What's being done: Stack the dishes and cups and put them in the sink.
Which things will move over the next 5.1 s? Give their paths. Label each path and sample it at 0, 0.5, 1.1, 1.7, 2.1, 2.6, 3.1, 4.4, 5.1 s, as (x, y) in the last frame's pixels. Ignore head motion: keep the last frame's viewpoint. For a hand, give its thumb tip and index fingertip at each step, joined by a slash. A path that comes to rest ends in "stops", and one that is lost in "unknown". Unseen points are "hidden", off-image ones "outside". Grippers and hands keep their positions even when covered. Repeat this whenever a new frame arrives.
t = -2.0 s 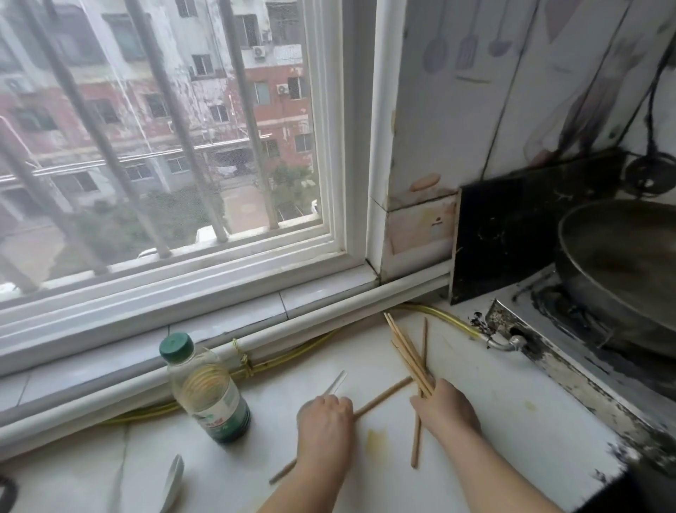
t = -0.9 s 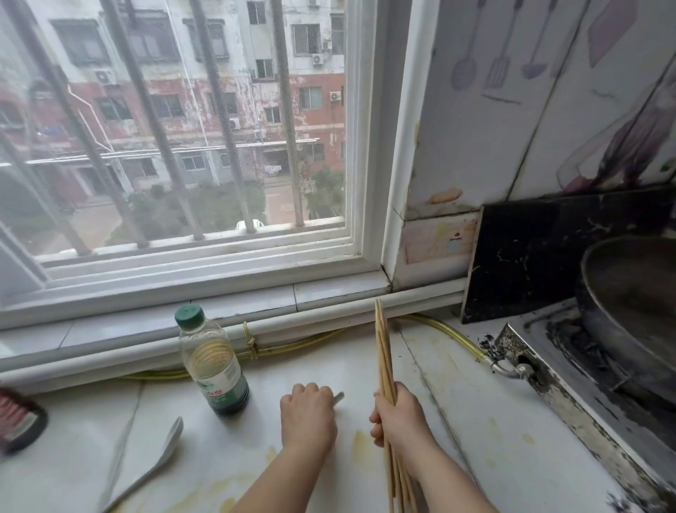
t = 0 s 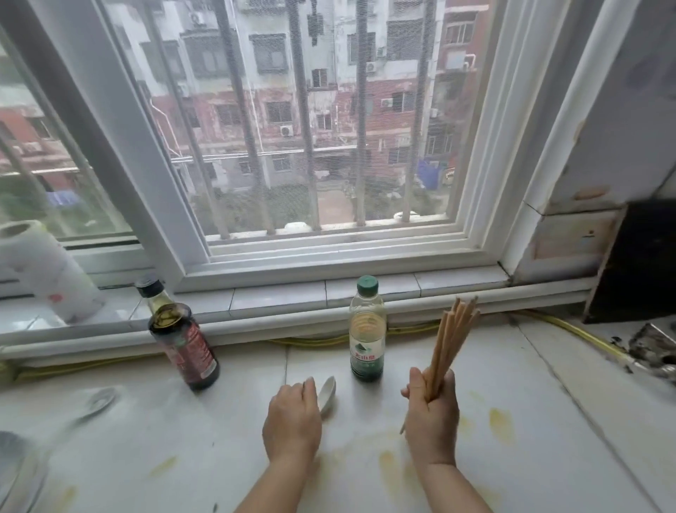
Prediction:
bunch of wooden chopsticks: (441, 360) (423, 377) (407, 393) (355, 423) (272, 472) (31, 505) (36, 457) (74, 446) (66, 459)
white ceramic spoon with blue emblem: (325, 398) (319, 401) (322, 390) (246, 447) outside outside hidden outside outside
stack of blue-striped plates with white bowl: (15, 476) (15, 476) (15, 476) (15, 476) (15, 476) (15, 476) (15, 476) (5, 504) outside
left hand: (304, 380)/(316, 402) (293, 405)/(298, 401) (312, 409)/(317, 370) (264, 448)/(245, 445) outside outside outside outside outside
right hand: (414, 373)/(420, 381) (396, 395)/(397, 407) (383, 411)/(385, 422) (332, 447)/(335, 451) outside outside (13, 492)/outside (48, 451)/(55, 461) (43, 462)/(48, 471)

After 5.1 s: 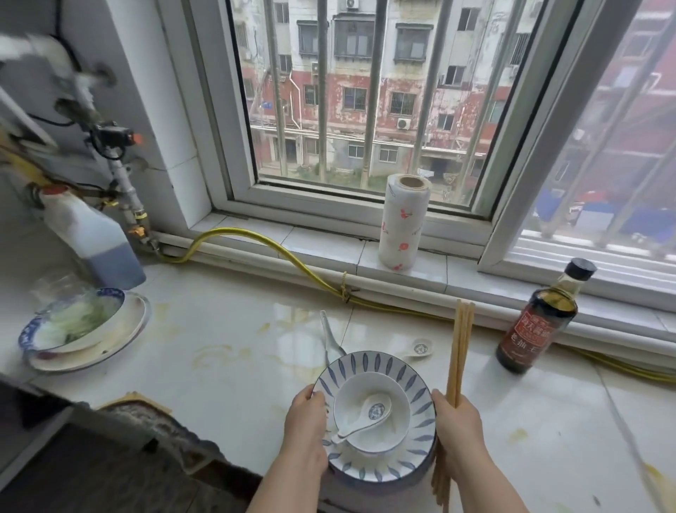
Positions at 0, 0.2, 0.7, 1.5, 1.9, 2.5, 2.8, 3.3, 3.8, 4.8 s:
bunch of wooden chopsticks: (453, 397) (437, 390) (350, 366) outside outside outside outside outside outside outside
white ceramic spoon with blue emblem: (368, 416) (357, 423) outside hidden hidden hidden hidden hidden hidden outside
stack of blue-striped plates with white bowl: (374, 417) (362, 423) outside hidden hidden hidden hidden hidden hidden outside
left hand: (320, 401)/(332, 388) (306, 410)/(308, 392) outside unknown
right hand: (432, 390)/(429, 399) (419, 388)/(417, 396) (342, 413)/(341, 423) outside unknown

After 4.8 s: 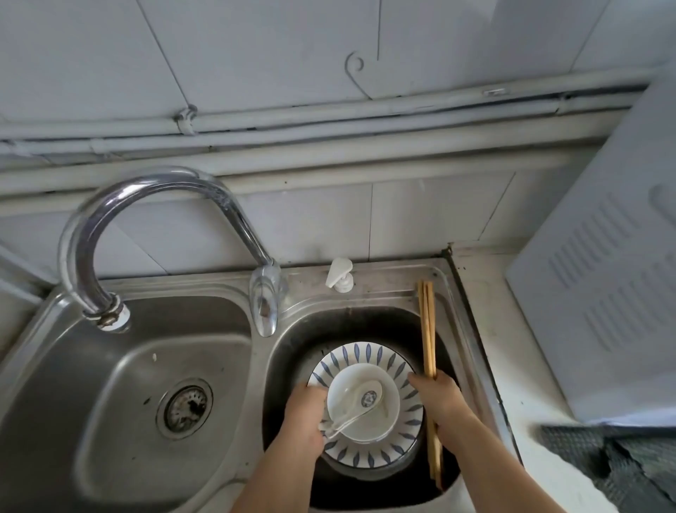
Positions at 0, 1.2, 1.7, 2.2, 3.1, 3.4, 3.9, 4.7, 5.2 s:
bunch of wooden chopsticks: (430, 376) (356, 365) (355, 367) (368, 362) (361, 338) (361, 338) hidden hidden hidden
white ceramic spoon with blue emblem: (359, 405) (362, 419) (362, 419) (362, 419) (362, 419) hidden hidden hidden hidden
left hand: (328, 402)/(336, 397) (306, 395)/(313, 395) (317, 387)/(319, 381) (326, 394)/(332, 389) outside outside unknown
right hand: (407, 379)/(413, 380) (375, 395)/(375, 365) (370, 397)/(376, 359) (408, 389)/(417, 362) outside unknown

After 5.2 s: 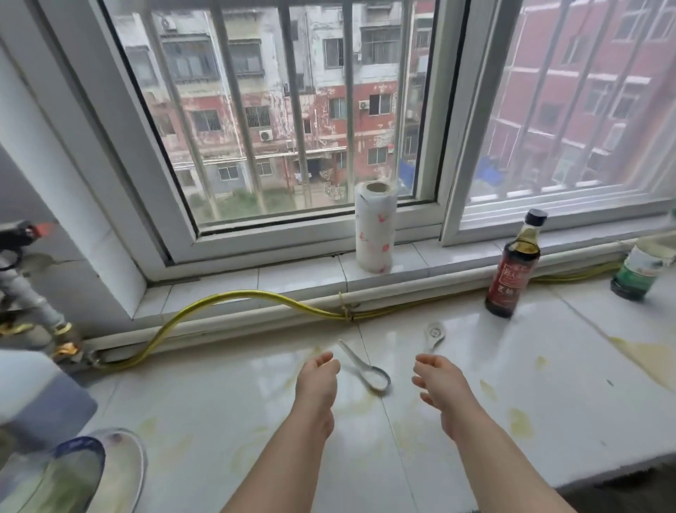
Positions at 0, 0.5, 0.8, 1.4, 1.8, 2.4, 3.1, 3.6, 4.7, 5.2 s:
white spoon with dark rim: (367, 370) (367, 370) (385, 380) (369, 359) (365, 349) (374, 334) (263, 419) (147, 467) (121, 471) (96, 487)
white ceramic spoon with blue emblem: (434, 337) (434, 337) (436, 331) (415, 352) (399, 341) (386, 351) (270, 413) (167, 446) (139, 451) (124, 466)
stack of plates with blue-rimmed bowl and glass cups: (69, 481) (69, 481) (69, 481) (69, 481) (69, 481) (69, 481) (69, 481) (69, 481) (77, 506) outside
left hand: (336, 364)/(334, 354) (379, 335)/(378, 322) (369, 363)/(376, 349) (355, 362)/(359, 366) (357, 342)/(361, 353) (376, 342)/(383, 342) (247, 420)/(242, 405) outside outside outside/(3, 500)
right hand: (419, 365)/(416, 357) (437, 329)/(435, 328) (437, 324)/(443, 317) (419, 330)/(421, 340) (401, 325)/(397, 333) (379, 329)/(376, 335) (272, 401)/(265, 400) (154, 441)/(146, 453) (125, 444)/(123, 448) (82, 457)/(111, 462)

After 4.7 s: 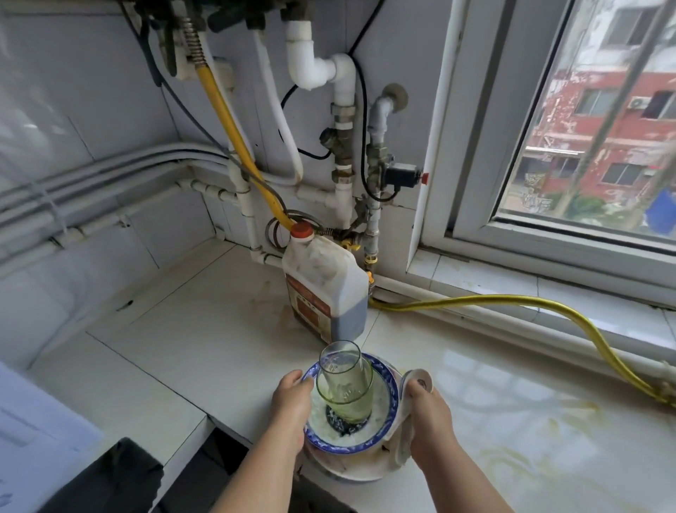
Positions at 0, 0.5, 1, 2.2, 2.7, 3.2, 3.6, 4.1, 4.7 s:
white spoon with dark rim: (408, 413) (400, 417) (384, 431) outside outside hidden hidden hidden hidden
white ceramic spoon with blue emblem: (410, 400) (404, 407) (387, 420) outside outside hidden hidden hidden hidden
stack of plates with blue-rimmed bowl and glass cups: (352, 407) (347, 410) (326, 430) outside outside hidden hidden hidden hidden
left hand: (312, 377)/(306, 370) (318, 381)/(318, 370) (297, 398)/(294, 389) outside outside unknown
right hand: (407, 389)/(403, 390) (390, 383)/(394, 396) (385, 401)/(380, 408) outside outside unknown

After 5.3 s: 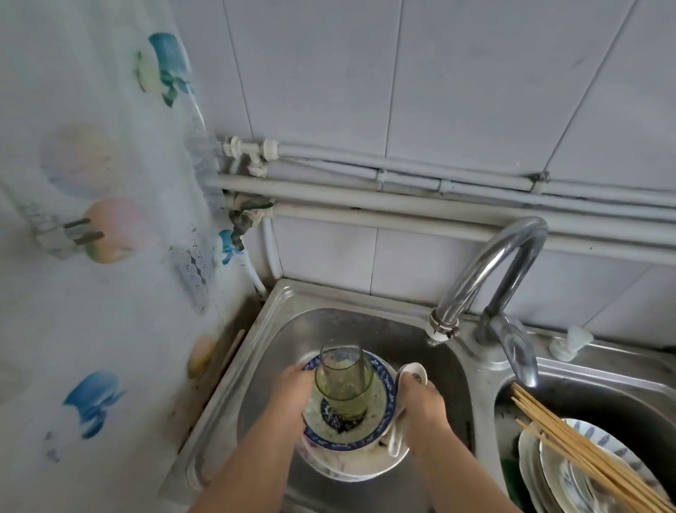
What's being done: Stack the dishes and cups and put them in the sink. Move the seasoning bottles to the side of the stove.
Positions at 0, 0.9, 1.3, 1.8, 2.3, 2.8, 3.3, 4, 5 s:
white spoon with dark rim: (402, 407) (394, 420) (396, 425) (394, 429) hidden hidden hidden hidden hidden
white ceramic spoon with blue emblem: (406, 397) (397, 412) (398, 415) (391, 421) (388, 425) hidden hidden hidden hidden
stack of plates with blue-rimmed bowl and glass cups: (348, 401) (349, 409) (349, 413) (348, 411) (347, 411) (348, 412) (359, 427) (359, 427) hidden
left hand: (327, 377)/(331, 377) (329, 384)/(333, 385) (327, 389)/(329, 383) (323, 383)/(328, 388) (323, 388)/(322, 390) (322, 377)/(328, 380) (355, 320)/(341, 311) (624, 490)/(631, 496) unknown
right hand: (406, 378)/(401, 385) (397, 392)/(395, 396) (396, 395)/(398, 400) (397, 411)/(399, 407) (392, 417)/(398, 413) (398, 410)/(397, 410) (422, 346)/(409, 352) outside unknown

